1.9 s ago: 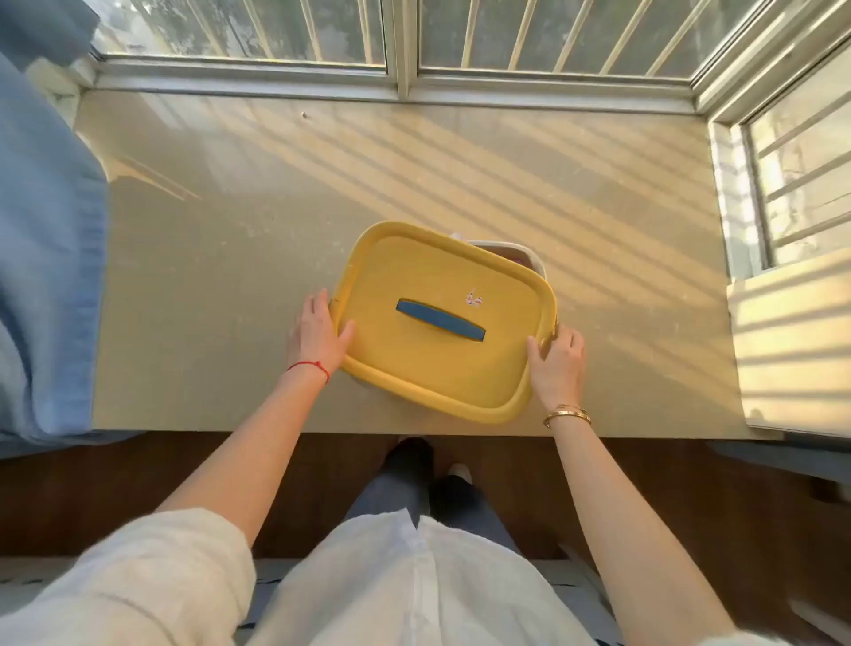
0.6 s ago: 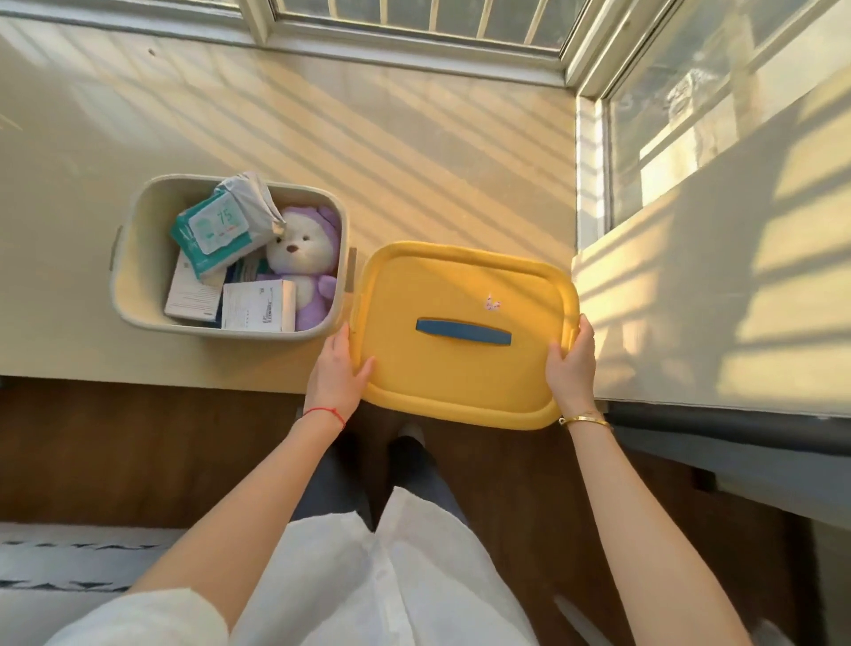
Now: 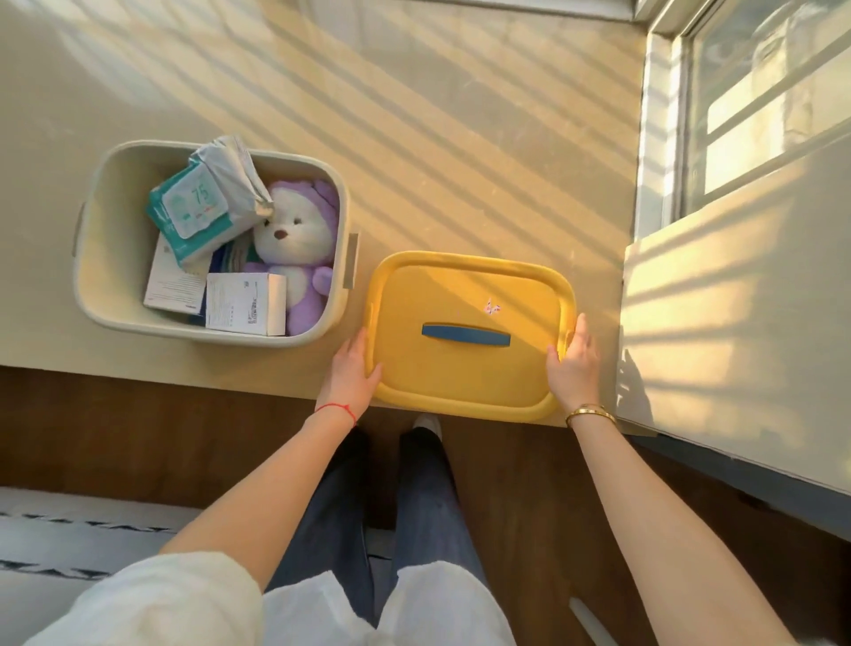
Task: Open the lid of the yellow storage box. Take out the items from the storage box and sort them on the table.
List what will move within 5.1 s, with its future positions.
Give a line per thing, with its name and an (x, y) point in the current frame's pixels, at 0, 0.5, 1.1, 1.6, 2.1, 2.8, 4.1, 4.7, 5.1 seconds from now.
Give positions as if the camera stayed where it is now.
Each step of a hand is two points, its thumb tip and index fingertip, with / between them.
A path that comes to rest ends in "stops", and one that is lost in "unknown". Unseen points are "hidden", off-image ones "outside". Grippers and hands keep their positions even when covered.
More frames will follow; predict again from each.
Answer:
teal wet wipes pack: (209, 200) (209, 200) (209, 200) (210, 219) (59, 199) outside outside stops
white and blue carton: (246, 304) (246, 304) (246, 304) (245, 304) (208, 228) outside outside stops
left hand: (383, 362)/(363, 327) (303, 352)/(303, 319) (136, 209)/(126, 155) (178, 229)/(174, 196) (23, 195)/(12, 183) outside outside (103, 204)/(105, 172) (189, 250)/(155, 205)
right hand: (554, 343)/(584, 316) (467, 331)/(479, 300) (224, 275)/(239, 241) (228, 293)/(251, 268) (179, 225)/(216, 199) outside outside/(18, 144) (227, 231)/(245, 205) (251, 252)/(317, 214)

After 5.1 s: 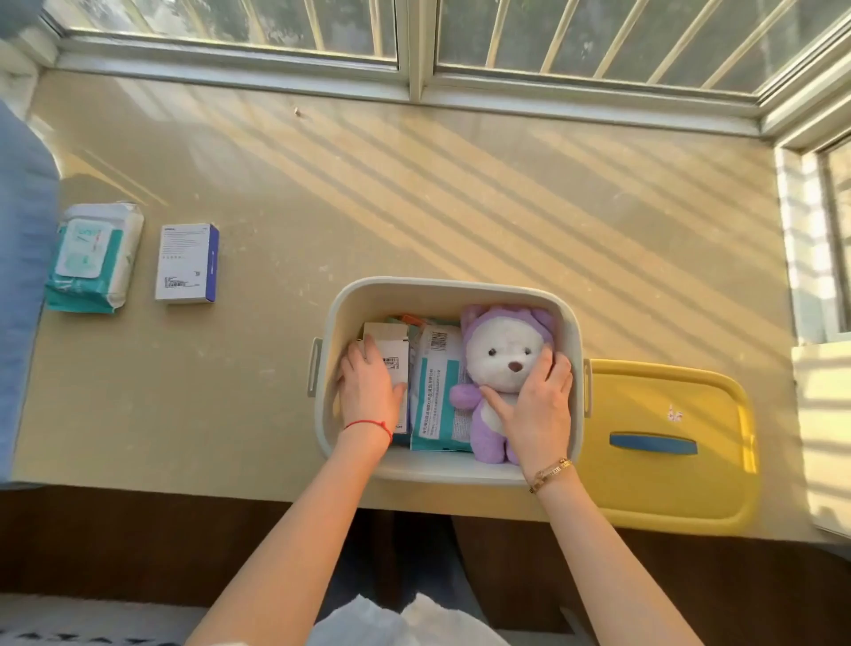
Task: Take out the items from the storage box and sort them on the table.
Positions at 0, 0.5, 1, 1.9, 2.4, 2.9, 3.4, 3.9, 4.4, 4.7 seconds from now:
white and blue carton: (390, 384) (399, 393) (289, 354) (156, 259) (176, 247) stops
purple plush bear: (505, 381) (504, 381) (426, 367) (224, 310) (266, 245) stops
long white box: (384, 333) (384, 333) (384, 333) (384, 333) (384, 333) (384, 333) (384, 333) (384, 333) (384, 333) (396, 377)
left hand: (403, 380)/(367, 336) (403, 389)/(376, 346) (288, 343)/(249, 296) (143, 248)/(129, 230) (162, 231)/(150, 220) (99, 263)/(97, 242) (280, 355)/(277, 329) (396, 373)/(370, 341) (391, 377)/(363, 351) (395, 389)/(372, 355)
right hand: (481, 386)/(547, 348) (475, 383)/(547, 345) (392, 378)/(475, 313) (186, 310)/(248, 273) (230, 246)/(290, 216) (246, 282)/(278, 256) (445, 389)/(471, 360) (471, 385)/(494, 357) (460, 386)/(484, 360) (451, 387)/(481, 358)

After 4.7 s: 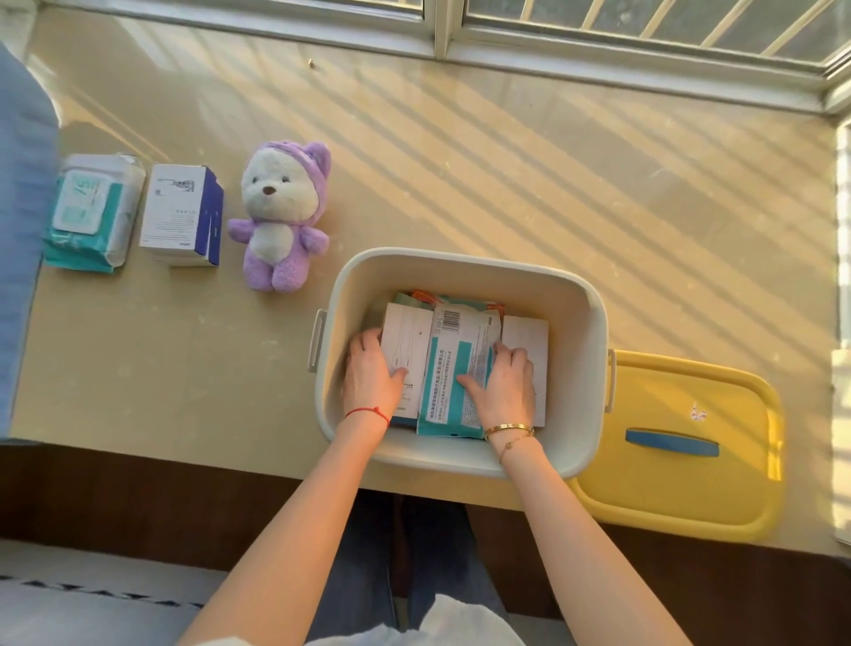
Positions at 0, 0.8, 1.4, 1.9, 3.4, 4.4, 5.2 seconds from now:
long white box: (404, 357) (386, 356) (283, 343) outside (49, 338) stops
teal wet wipes pack: (459, 369) (439, 371) (450, 369) (137, 307) (63, 202) stops
long white box: (528, 366) (528, 366) (528, 366) (528, 366) (528, 366) (528, 366) (505, 370)
orange heat patch packet: hidden hidden (424, 354) (424, 354) (424, 354) (424, 354) (442, 358)
left hand: (403, 370)/(380, 332) (379, 367)/(367, 317) (268, 359)/(224, 285) outside outside (355, 365)/(353, 332) (423, 362)/(411, 335)
right hand: (462, 371)/(496, 342) (437, 378)/(475, 337) (463, 356)/(495, 320) (127, 296)/(173, 256) (52, 233)/(70, 210) (523, 384)/(559, 348) (480, 372)/(531, 331)

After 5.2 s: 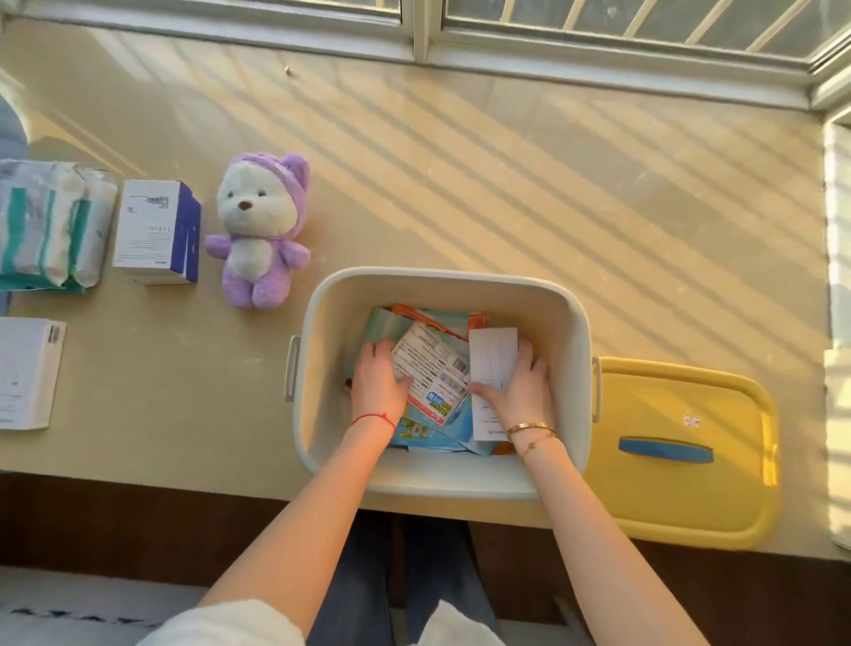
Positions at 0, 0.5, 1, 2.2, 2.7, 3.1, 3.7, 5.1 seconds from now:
long white box: (493, 382) (465, 362) (149, 363) outside outside stops
orange heat patch packet: (429, 372) (325, 326) (0, 386) (151, 349) stops
blue dinosaur booklet: (432, 424) (432, 424) (432, 424) (432, 424) (432, 424) (432, 424) (432, 424) (459, 359)
left hand: (410, 377)/(397, 349) (318, 339)/(304, 327) outside outside outside outside (319, 400)/(320, 363) (421, 373)/(405, 361)
right hand: (468, 386)/(519, 342) (446, 357)/(495, 306) (112, 362)/(170, 296) outside outside (67, 421)/(83, 377) (472, 405)/(489, 369) (487, 389)/(489, 364)

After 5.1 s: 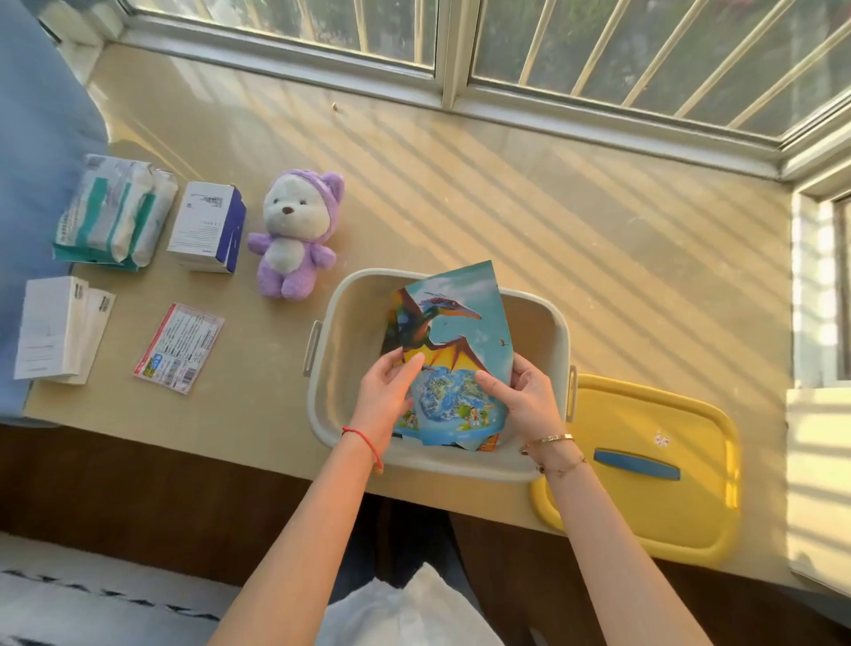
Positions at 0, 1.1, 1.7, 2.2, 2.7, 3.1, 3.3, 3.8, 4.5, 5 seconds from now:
blue dinosaur booklet: (455, 354) (248, 327) (247, 359) (260, 369) stops
orange heat patch packet: (398, 336) (118, 343) (159, 354) (169, 357) stops
blue dinosaur booklet: hidden (420, 373) (420, 373) (420, 373) (420, 373) (420, 373) (420, 373) (420, 373) (416, 368) (349, 347)
left hand: (422, 360)/(409, 352) (71, 331)/(72, 313) (133, 334)/(136, 326) (129, 342)/(130, 319) (80, 352)/(93, 323) (268, 364)/(274, 335) (351, 365)/(350, 340) (400, 364)/(383, 343) (392, 368)/(383, 352) (323, 351)/(311, 327)
right hand: (476, 377)/(480, 358) (252, 351)/(275, 338) (241, 373)/(260, 373) (266, 399)/(292, 385) (261, 411)/(279, 384) (451, 419)/(469, 396) (485, 400)/(500, 376) (476, 357)/(496, 341) (481, 350)/(482, 350) (511, 350)/(511, 336)

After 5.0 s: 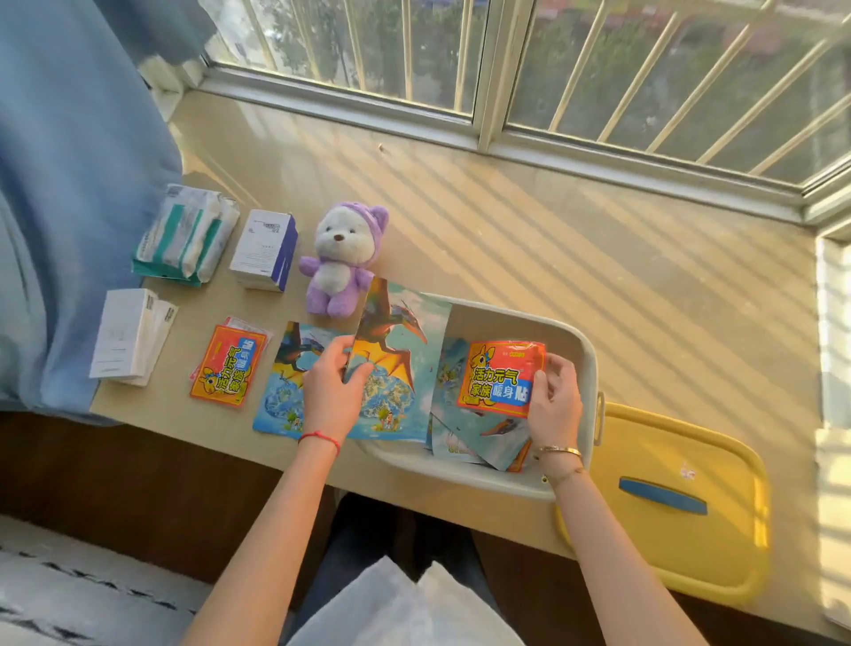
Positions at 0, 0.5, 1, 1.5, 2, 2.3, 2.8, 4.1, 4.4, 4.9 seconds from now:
blue dinosaur booklet: (394, 362) (231, 364) (293, 385) stops
orange heat patch packet: (503, 377) (351, 356) (319, 373) (251, 350) (225, 354) stops
blue dinosaur booklet: (476, 420) (476, 420) (476, 420) (476, 420) (476, 420) (476, 420) (476, 420) (488, 384) (524, 364) (581, 364)
left hand: (371, 365)/(360, 343) (194, 367)/(187, 345) (267, 385)/(269, 362) (171, 349)/(178, 333) (97, 351)/(102, 338) (77, 343)/(85, 327) (176, 369)/(186, 347) (421, 385)/(420, 371) (461, 404)/(456, 381) (484, 423)/(463, 381)
right hand: (541, 373)/(541, 360) (390, 354)/(388, 340) (343, 379)/(350, 368) (266, 344)/(270, 337) (230, 336)/(239, 323) (222, 355)/(231, 336) (378, 441)/(395, 415) (517, 382)/(522, 371) (548, 372)/(553, 360) (601, 378)/(612, 371)

